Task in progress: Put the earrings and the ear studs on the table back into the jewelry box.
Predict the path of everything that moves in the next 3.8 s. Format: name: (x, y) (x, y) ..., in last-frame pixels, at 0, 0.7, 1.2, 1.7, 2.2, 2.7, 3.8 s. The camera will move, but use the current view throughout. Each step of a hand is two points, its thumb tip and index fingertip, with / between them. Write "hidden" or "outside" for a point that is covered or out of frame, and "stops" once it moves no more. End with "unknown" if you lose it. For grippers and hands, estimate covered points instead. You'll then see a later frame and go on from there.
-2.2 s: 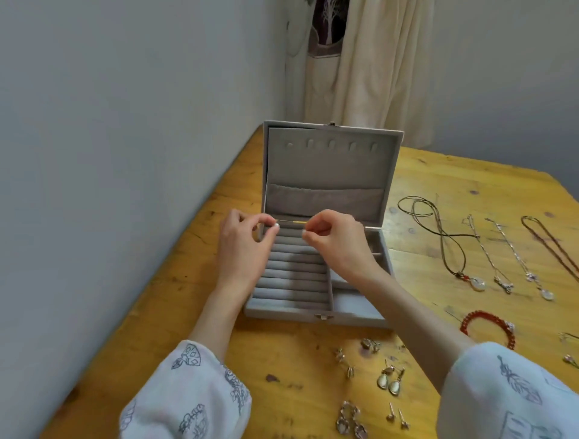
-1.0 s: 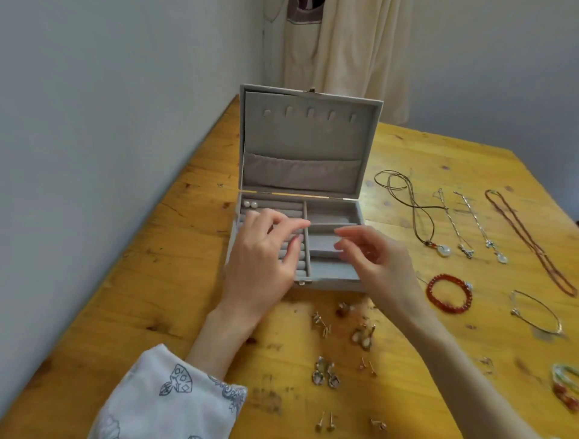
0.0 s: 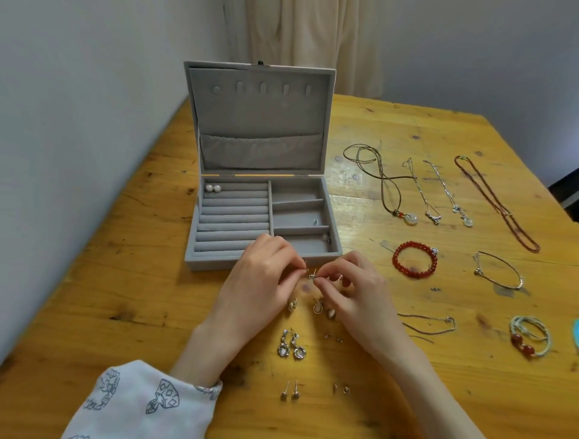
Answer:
round silver stud earring: (308, 272) (244, 185) (239, 189) (233, 188) stops
round silver stud earring: (313, 275) (246, 184) (243, 188) stops
tiny silver ear stud: hidden (341, 274) (341, 274) (341, 274) (341, 274) (341, 274) (340, 257)
tiny silver ear stud: hidden (345, 275) (345, 275) (345, 275) (345, 275) (345, 275) (357, 252)
left hand: (302, 273)/(302, 269) (237, 172)/(241, 173) (231, 175)/(234, 175) (220, 174)/(230, 171) (230, 174)/(232, 171) (262, 227)/(272, 216) (345, 245)/(339, 239)
right hand: (313, 279)/(313, 279) (247, 182)/(245, 185) (243, 184)/(247, 187) (243, 182)/(239, 183) (243, 180)/(233, 179) (330, 225)/(321, 224) (353, 248)/(353, 249)

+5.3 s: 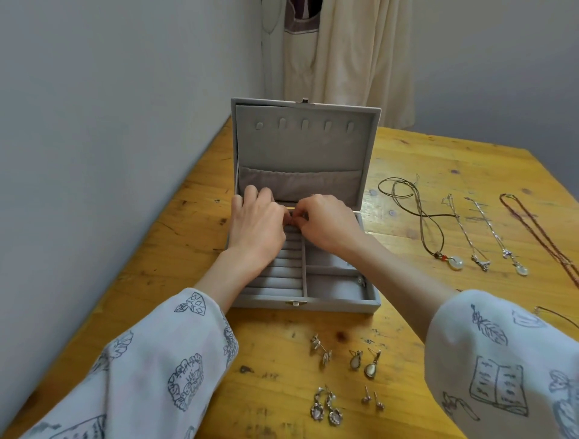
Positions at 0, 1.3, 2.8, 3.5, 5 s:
ornate silver earring: hidden hidden (248, 224) (240, 231) (236, 241)
ornate silver earring: hidden (317, 348) (263, 226) (246, 233) (244, 243)
left hand: (282, 214)/(290, 206) (308, 338)/(326, 323) (238, 217)/(256, 212) (236, 218)/(249, 217) (280, 292)/(293, 280)
right hand: (297, 213)/(292, 215) (314, 350)/(312, 334) (264, 218)/(262, 218) (248, 224)/(247, 226) (339, 285)/(328, 284)

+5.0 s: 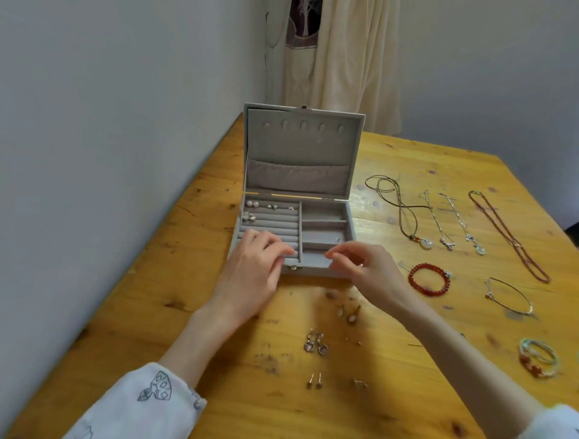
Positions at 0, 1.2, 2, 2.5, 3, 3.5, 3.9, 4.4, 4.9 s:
white teardrop earring: (341, 312) (272, 234) (269, 224) (270, 224) (265, 223) stops
white teardrop earring: (353, 317) (300, 248) (277, 228) (278, 228) (276, 227) stops
purple gem drop earring: (308, 343) (308, 343) (308, 343) (308, 343) (308, 343) (308, 343) (308, 343) (312, 348) (265, 278)
purple gem drop earring: (322, 347) (322, 347) (322, 347) (322, 347) (322, 347) (322, 347) (322, 347) (323, 349) (292, 289)
left hand: (282, 257)/(292, 248) (272, 221)/(274, 221) (261, 211)/(260, 212) (264, 210)/(260, 211) (264, 217)/(263, 212) (253, 227)/(258, 212) (302, 311)/(310, 301) (316, 330)/(315, 324) (266, 264)/(263, 264)
right hand: (329, 251)/(321, 252) (298, 235)/(295, 236) (277, 215)/(277, 218) (272, 212)/(273, 213) (281, 220)/(273, 218) (300, 232)/(293, 229) (325, 322)/(320, 319) (316, 332)/(313, 328) (291, 276)/(287, 275)

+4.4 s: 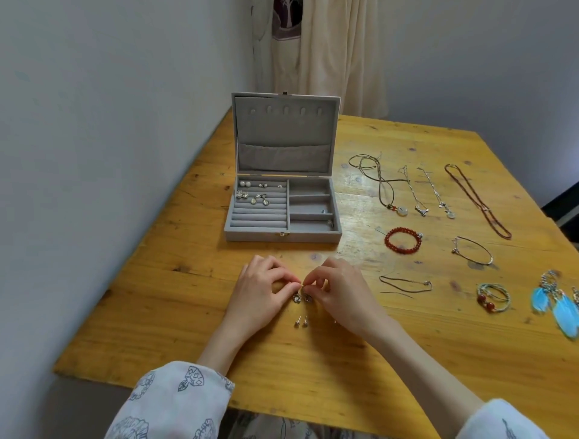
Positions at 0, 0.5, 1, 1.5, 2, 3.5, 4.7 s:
purple gem drop earring: (298, 297) (256, 241) (235, 217) stops
purple gem drop earring: (307, 297) (278, 247) (250, 216) (246, 212) stops
long-post silver ear stud: (330, 289) (330, 289) (330, 289) (330, 289) (330, 289) (312, 265) (276, 194)
long-post silver ear stud: (338, 292) (338, 292) (338, 292) (338, 292) (338, 292) (330, 267) (279, 193)
left hand: (301, 283)/(300, 278) (256, 230)/(254, 230) (238, 199)/(234, 199) (242, 195)/(238, 192) (244, 200)/(240, 199) (315, 262)/(313, 261) (278, 191)/(276, 192)
right hand: (301, 284)/(299, 281) (276, 237)/(274, 237) (248, 204)/(246, 207) (246, 199)/(244, 205) (250, 201)/(242, 204) (327, 265)/(326, 266) (276, 190)/(280, 191)

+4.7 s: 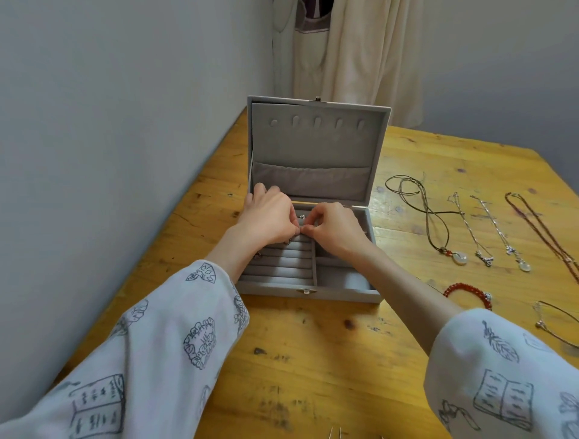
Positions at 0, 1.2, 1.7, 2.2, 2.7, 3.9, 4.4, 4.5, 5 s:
small gem ear stud: outside outside (323, 407) (269, 241) (271, 245) stops
small gem ear stud: outside outside (336, 384) (291, 241) (275, 246) stops
small silver ear stud: outside outside outside outside outside outside outside outside (364, 411)
small silver ear stud: outside outside outside outside outside hidden outside outside (392, 390)
left hand: (300, 223)/(298, 224) (330, 433)/(335, 428) (325, 406)/(324, 402) (270, 235)/(266, 232) (273, 235)/(271, 237) (373, 415)/(378, 404) outside/(389, 438) outside/(386, 438) (365, 413)/(367, 417)
right hand: (298, 222)/(303, 224) outside/(344, 423) (332, 384)/(329, 380) (288, 236)/(291, 240) (272, 243)/(280, 241) (397, 407)/(391, 409) outside outside (389, 384)/(391, 386)

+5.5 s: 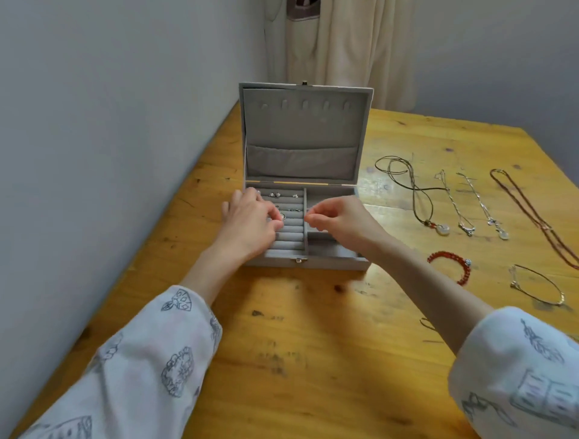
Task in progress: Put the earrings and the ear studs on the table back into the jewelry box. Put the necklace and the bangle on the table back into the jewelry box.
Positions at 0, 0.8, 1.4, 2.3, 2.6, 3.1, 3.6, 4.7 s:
small silver ear stud: (306, 218) (291, 222) (294, 222) stops
dark cord necklace with white pendant: (413, 189) (413, 189) (413, 189) (413, 189) (406, 189) (446, 155) (394, 35) (366, 100)
left hand: (281, 217)/(281, 217) (288, 212)/(285, 210) (280, 230)/(286, 210) (403, 275)/(418, 241) (404, 275)/(419, 243) (471, 158)/(468, 154) outside/(419, 2) (366, 39)/(345, 66)
right hand: (303, 213)/(300, 220) (286, 217)/(287, 220) (301, 225)/(292, 220) (421, 212)/(435, 208) (419, 210)/(416, 211) (499, 100)/(493, 110) (476, 117)/(433, 139) (365, 98)/(355, 113)

